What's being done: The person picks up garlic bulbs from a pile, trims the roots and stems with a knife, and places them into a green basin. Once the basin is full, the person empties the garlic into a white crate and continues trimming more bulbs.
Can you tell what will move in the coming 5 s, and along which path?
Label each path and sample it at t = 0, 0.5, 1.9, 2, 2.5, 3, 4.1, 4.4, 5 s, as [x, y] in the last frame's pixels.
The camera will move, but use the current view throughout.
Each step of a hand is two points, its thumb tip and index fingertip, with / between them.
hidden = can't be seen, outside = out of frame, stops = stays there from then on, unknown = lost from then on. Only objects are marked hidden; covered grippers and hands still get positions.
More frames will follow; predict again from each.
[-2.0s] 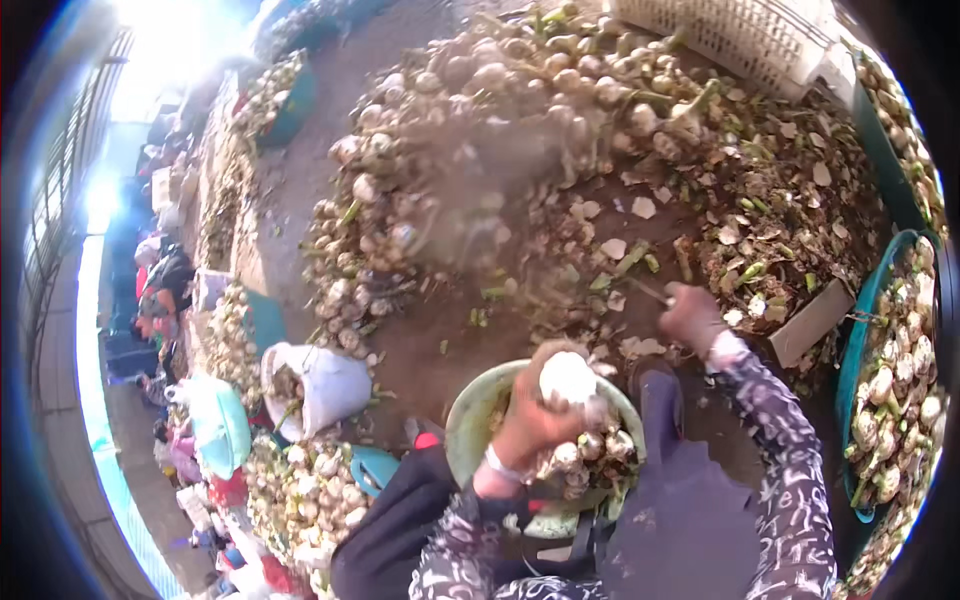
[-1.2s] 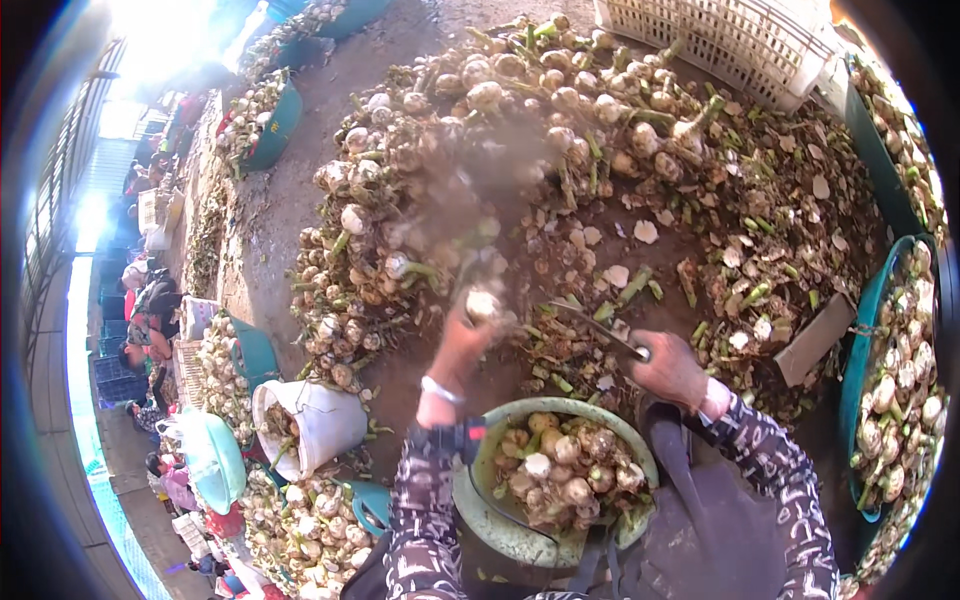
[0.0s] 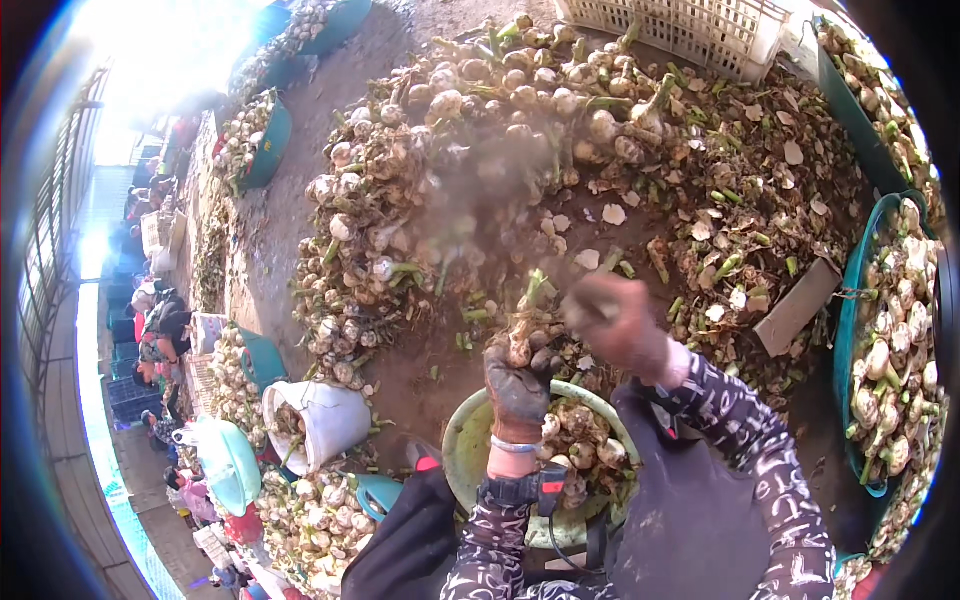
knife: [578, 292] [616, 329] [549, 371] [554, 356] [577, 277] [612, 329] [545, 361] [615, 296] [552, 337]
garlic bulb: [525, 336] [530, 447] hidden hidden hidden hidden hidden hidden hidden
garlic bulb: hidden hidden [525, 369] [560, 419] [492, 348] [538, 470] hidden hidden hidden
garlic bulb: hidden hidden hidden hidden hidden hidden [529, 358] [535, 359] [508, 345]
left hand: [494, 339]/[517, 331] [448, 249]/[430, 235] [525, 369]/[534, 358] [584, 442]/[580, 380] [488, 355]/[488, 325] [513, 337]/[505, 307] [532, 361]/[542, 341] [562, 374]/[545, 342] [486, 349]/[498, 331]
right hand: [590, 292]/[580, 290] [628, 352]/[636, 343] [571, 365]/[578, 344] [619, 293]/[637, 296] [589, 300]/[601, 304] [627, 351]/[633, 344] [571, 356]/[581, 340] [615, 300]/[634, 300] [576, 354]/[572, 342]

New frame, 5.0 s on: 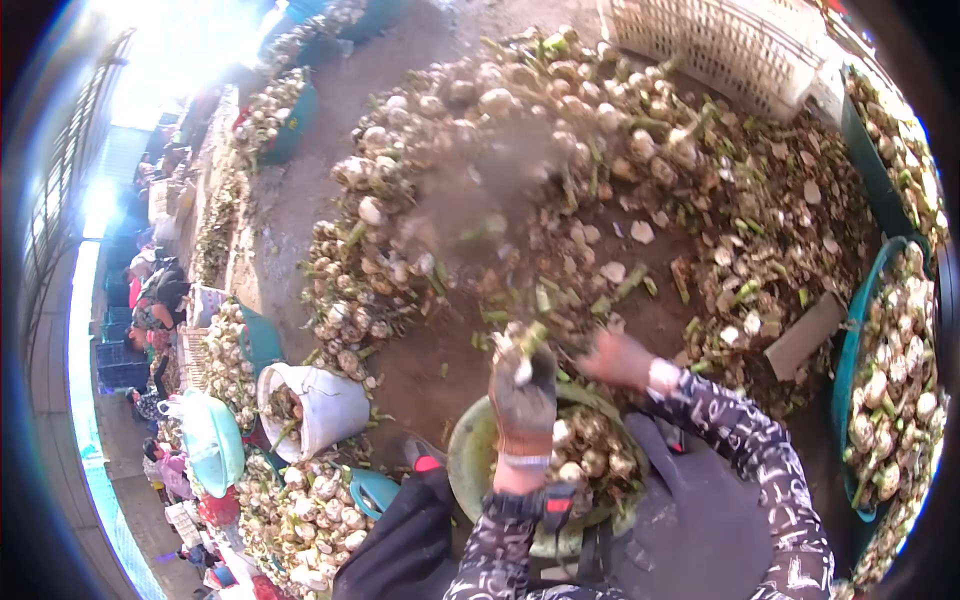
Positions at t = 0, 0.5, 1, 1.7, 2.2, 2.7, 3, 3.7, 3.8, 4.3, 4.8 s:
knife: [564, 346] [610, 344] [516, 367] [631, 302] [580, 309] [562, 356] [602, 335] [548, 372] [554, 339] [547, 397] [623, 315]
garlic bulb: [518, 352] [517, 480] hidden hidden hidden hidden hidden hidden hidden hidden hidden
garlic bulb: hidden hidden [516, 342] [534, 369] [501, 362] [554, 459] stops
garlic bulb: hidden hidden hidden hidden hidden hidden [450, 278] [530, 360] [535, 388] [542, 373] [507, 356]
left hand: [503, 353]/[516, 335] [450, 261]/[430, 259] [551, 360]/[539, 340] [566, 379]/[533, 343] [481, 358]/[485, 344] [360, 294]/[334, 287] [457, 273]/[429, 255] [563, 373]/[555, 358] [562, 387]/[551, 360] [580, 387]/[556, 353] [525, 353]/[518, 336]
right hand: [587, 365]/[583, 353] [627, 367]/[634, 360] [564, 370]/[575, 353] [636, 315]/[651, 317] [574, 320]/[576, 324] [575, 378]/[581, 370] [614, 357]/[620, 353] [579, 374]/[590, 352] [587, 359]/[602, 344] [590, 397]/[604, 375] [632, 344]/[642, 346]

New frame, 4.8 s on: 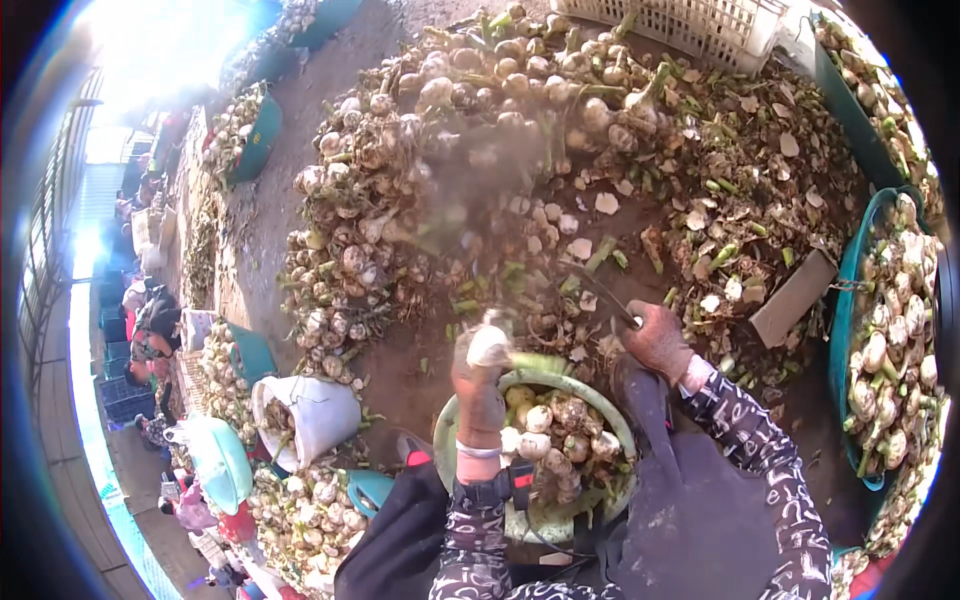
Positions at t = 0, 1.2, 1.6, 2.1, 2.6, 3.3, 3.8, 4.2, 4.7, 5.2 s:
knife: [603, 294] [576, 308] [525, 333] [519, 350] [530, 370] [606, 283] [599, 334] [600, 343] [611, 301] [524, 353]
garlic bulb: [487, 345] [472, 442] hidden hidden hidden hidden hidden hidden hidden hidden
garlic bulb: hidden [447, 301] [487, 330] [503, 335] [533, 338] [484, 325] [509, 332] [540, 448] stops
garlic bulb: hidden hidden hidden hidden hidden hidden hidden hidden [452, 271] [523, 331]
left hand: [496, 344]/[491, 326] [468, 310]/[440, 277] [518, 346]/[506, 304] [522, 355]/[521, 332] [542, 357]/[528, 323] [483, 331]/[476, 305] [498, 337]/[520, 322] [484, 248]/[457, 217] [438, 282]/[433, 273] [545, 361]/[538, 325]
right hand: [614, 323]/[627, 324] [592, 333]/[606, 332] [549, 344]/[564, 330] [555, 342]/[564, 320] [572, 369]/[591, 351] [615, 321]/[622, 321] [603, 345]/[610, 337] [618, 366]/[620, 356] [618, 330]/[627, 328] [575, 356]/[595, 338]

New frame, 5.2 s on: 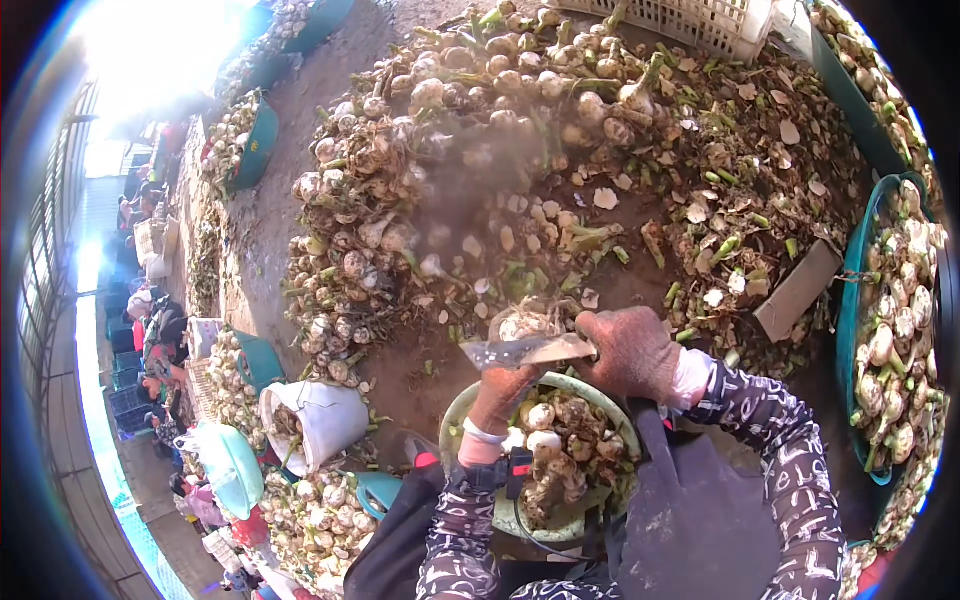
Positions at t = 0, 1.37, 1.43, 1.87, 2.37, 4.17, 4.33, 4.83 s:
knife: [525, 351] [619, 305] [610, 282] [559, 292] [603, 322] [575, 262] [541, 314] [615, 311]
garlic bulb: [523, 328] [502, 355] [489, 341] [484, 358] [524, 458] hidden hidden hidden
left hand: [546, 358]/[538, 322] [507, 362]/[504, 321] [482, 359]/[489, 318] [453, 358]/[469, 331] [482, 360]/[472, 342] [488, 329]/[487, 318] [502, 350]/[505, 333] [448, 243]/[441, 222]
right hand: [576, 353]/[595, 334] [630, 311]/[644, 311] [622, 317]/[635, 318] [574, 313]/[586, 314] [613, 347]/[617, 337] [590, 286]/[598, 292] [574, 337]/[576, 327] [629, 334]/[637, 324]

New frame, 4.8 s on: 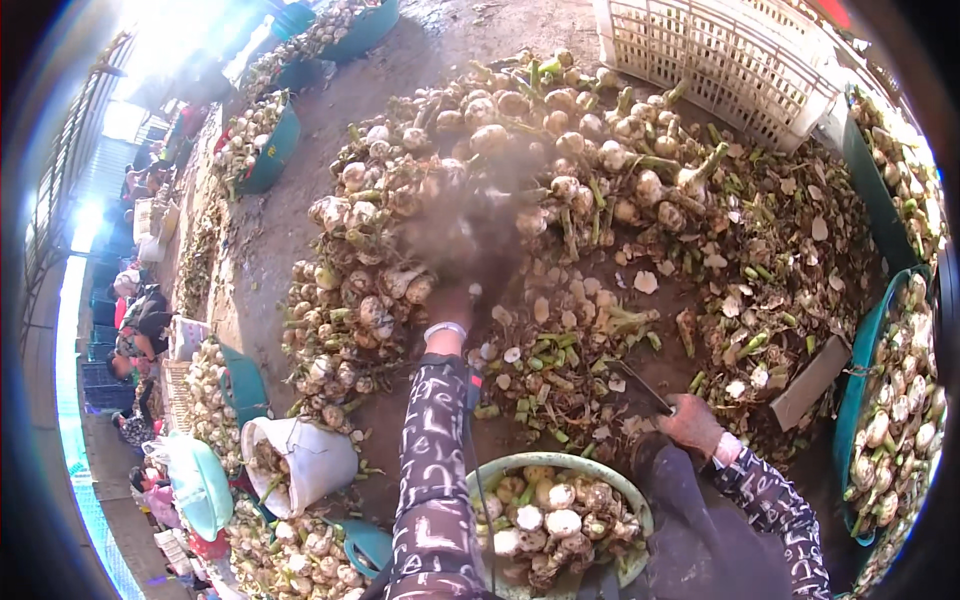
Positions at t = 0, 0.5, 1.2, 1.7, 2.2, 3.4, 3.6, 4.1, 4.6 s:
knife: [642, 387] [552, 415] [636, 366] [634, 398] [623, 386] [559, 438] [561, 440] [660, 369] [635, 370]
garlic bulb: hidden [545, 389] [511, 401] [565, 515] [565, 515] hidden hidden hidden hidden
garlic bulb: hidden hidden hidden hidden [469, 345] [551, 411] [551, 418] [555, 538] hidden
left hand: [476, 292]/[473, 270] [577, 416]/[577, 397] [519, 401]/[518, 384] [511, 408]/[493, 359] [481, 330]/[472, 322] [580, 437]/[573, 411] [584, 440]/[572, 422] [554, 431]/[540, 402] [524, 329]/[511, 305]
right hand: [654, 411]/[660, 400] [605, 419]/[615, 402] [635, 389]/[641, 385] [642, 421]/[648, 414] [632, 411]/[637, 403] [609, 442]/[622, 421] [602, 438]/[615, 421] [677, 397]/[681, 394] [645, 400]/[655, 394]

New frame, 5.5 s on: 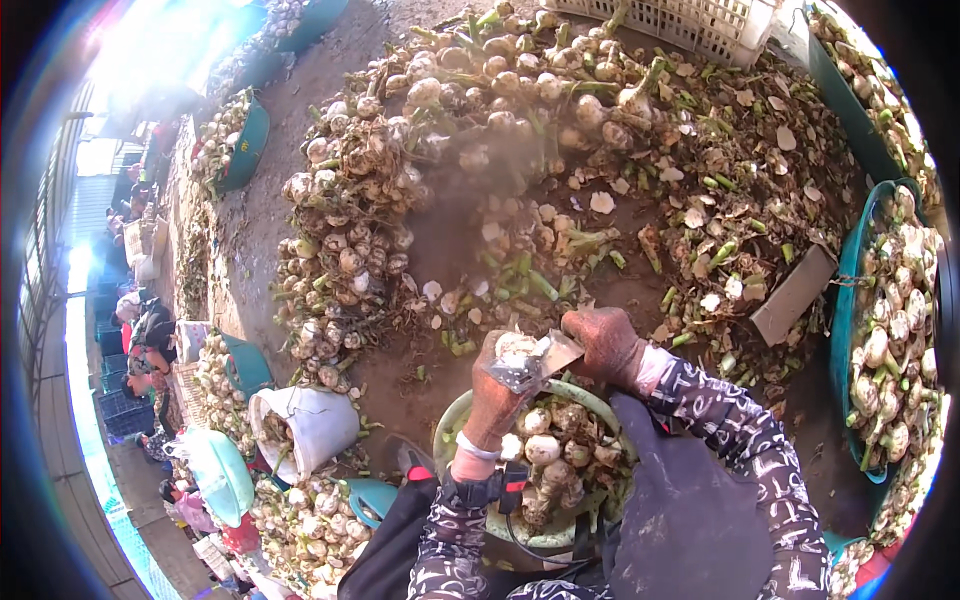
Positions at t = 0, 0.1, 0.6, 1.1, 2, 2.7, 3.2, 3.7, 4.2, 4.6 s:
knife: [540, 364] [542, 312] [589, 295] [570, 327] [483, 359] [581, 304] [581, 329] [595, 325] [480, 372] [639, 272]
garlic bulb: [516, 351] [513, 384] [467, 342] [488, 387] hidden hidden hidden hidden hidden hidden
garlic bulb: hidden hidden hidden hidden [489, 333] [478, 342] [529, 429] [484, 455] hidden hidden
garlic bulb: hidden hidden hidden hidden hidden hidden hidden hidden [489, 346] [533, 382]
left hand: [545, 360]/[524, 335] [538, 405]/[524, 357] [479, 351]/[461, 321] [501, 391]/[500, 357] [515, 349]/[483, 309] [495, 342]/[470, 317] [518, 445]/[528, 396] [401, 297]/[377, 285] [517, 361]/[491, 328] [565, 393]/[542, 352]
right hand: [557, 350]/[574, 330] [570, 326]/[583, 309] [599, 323]/[605, 321] [582, 347]/[589, 339] [534, 358]/[551, 340] [598, 327]/[608, 323] [596, 348]/[601, 341] [606, 345]/[612, 338] [534, 370]/[542, 346] [629, 290]/[638, 288]

